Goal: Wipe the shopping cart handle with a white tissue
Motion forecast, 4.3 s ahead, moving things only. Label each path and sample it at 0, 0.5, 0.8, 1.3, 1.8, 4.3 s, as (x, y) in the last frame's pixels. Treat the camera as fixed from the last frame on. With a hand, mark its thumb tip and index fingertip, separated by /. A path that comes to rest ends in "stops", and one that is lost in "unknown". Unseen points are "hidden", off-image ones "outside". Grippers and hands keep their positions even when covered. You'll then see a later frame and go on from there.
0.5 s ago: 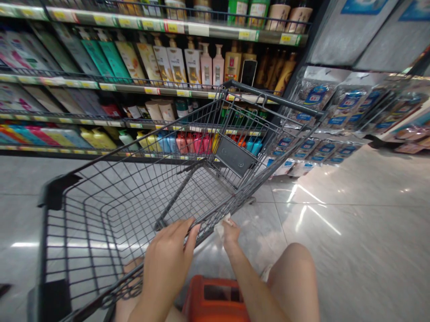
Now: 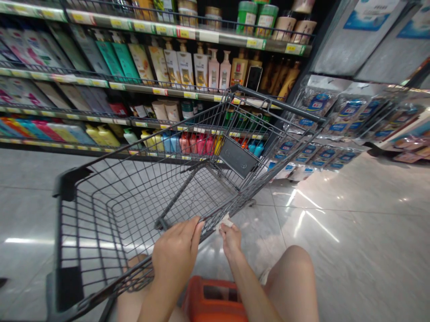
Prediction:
white tissue: (225, 222) (222, 222) (222, 222) (221, 228) (218, 235) hidden
right hand: (222, 222)/(223, 221) (221, 220)/(223, 217) (221, 223)/(222, 220) (215, 227)/(217, 226) (216, 228)/(218, 231) unknown

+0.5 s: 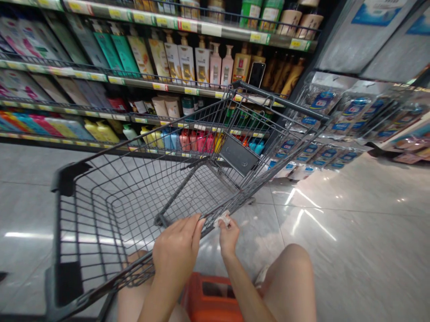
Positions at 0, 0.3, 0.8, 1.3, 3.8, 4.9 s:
white tissue: (222, 220) (222, 220) (222, 226) (218, 233) hidden (214, 230)
right hand: (221, 218)/(224, 215) (222, 221)/(223, 218) (216, 225)/(217, 224) (216, 226)/(218, 229) unknown

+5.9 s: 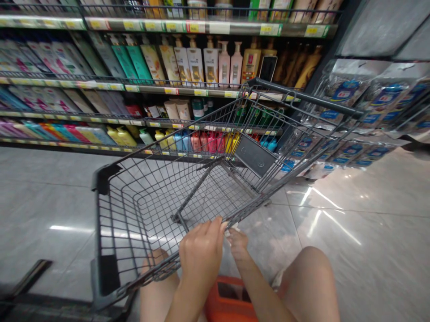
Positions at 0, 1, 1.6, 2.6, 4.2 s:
white tissue: (231, 231) (242, 213) (255, 197) (250, 202) hidden
dark gray wire shopping cart: (203, 186) (210, 179) (213, 178) (215, 181) (219, 178)
left hand: (223, 224)/(221, 221) (230, 207)/(225, 204) (228, 207)/(224, 204) (227, 211)/(221, 207) (233, 206)/(228, 195)
right hand: (228, 226)/(230, 229) (239, 212)/(241, 214) (254, 197)/(255, 195) (250, 204)/(250, 201) unknown

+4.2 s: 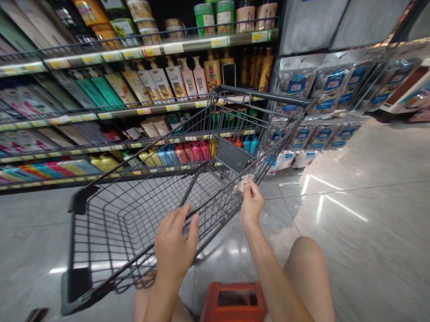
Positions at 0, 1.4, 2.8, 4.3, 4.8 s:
white tissue: hidden (238, 202) (241, 196) (264, 163) (256, 182)
dark gray wire shopping cart: (181, 192) (183, 187) (184, 183) (180, 187) (181, 187)
left hand: (197, 216)/(194, 206) (223, 187)/(218, 187) (216, 193)/(212, 191) (216, 195)/(213, 192) (214, 199)/(210, 196)

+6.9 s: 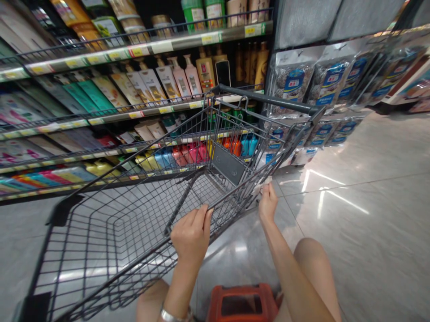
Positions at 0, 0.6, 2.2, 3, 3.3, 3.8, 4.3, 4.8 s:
white tissue: (263, 186) (249, 209) hidden (275, 173) (259, 192) (252, 208) (252, 174) (221, 208)
dark gray wire shopping cart: (175, 197) (175, 198) (176, 197) (177, 195) (178, 195) (175, 199) (169, 205) (163, 211)
left hand: (211, 210)/(207, 208) (211, 211)/(207, 207) (210, 210)/(206, 207) (210, 209)/(206, 207) (210, 209)/(206, 206) (211, 210)/(207, 207) (212, 211)/(208, 208) (204, 218)/(207, 211)
right hand: (265, 185)/(265, 177) (250, 207)/(252, 202) unknown

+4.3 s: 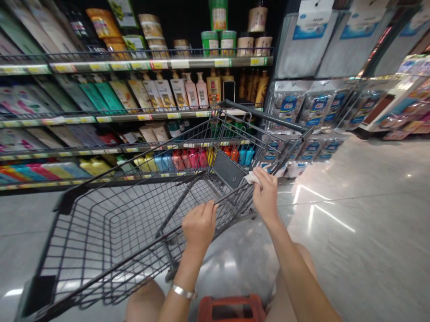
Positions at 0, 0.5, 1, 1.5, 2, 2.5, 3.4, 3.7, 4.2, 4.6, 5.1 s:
white tissue: (253, 177) (226, 202) (232, 204) (250, 170) (209, 211) (224, 197) (236, 204) (233, 207) (233, 210) (228, 215) (221, 217)
dark gray wire shopping cart: (179, 199) (174, 202) (170, 203) (170, 204) (170, 203) (172, 204) (175, 202) stops
left hand: (216, 206)/(213, 204) (210, 211)/(212, 206) (202, 218)/(201, 213) stops
right hand: (258, 183)/(251, 171) (230, 212)/(223, 203) (228, 207)/(228, 202) (252, 186)/(248, 176) (216, 219)/(205, 202) (221, 217)/(215, 209) (240, 200)/(242, 197) (229, 208)/(232, 197) (230, 209)/(229, 207) (227, 213)/(226, 211) (216, 221)/(216, 221)

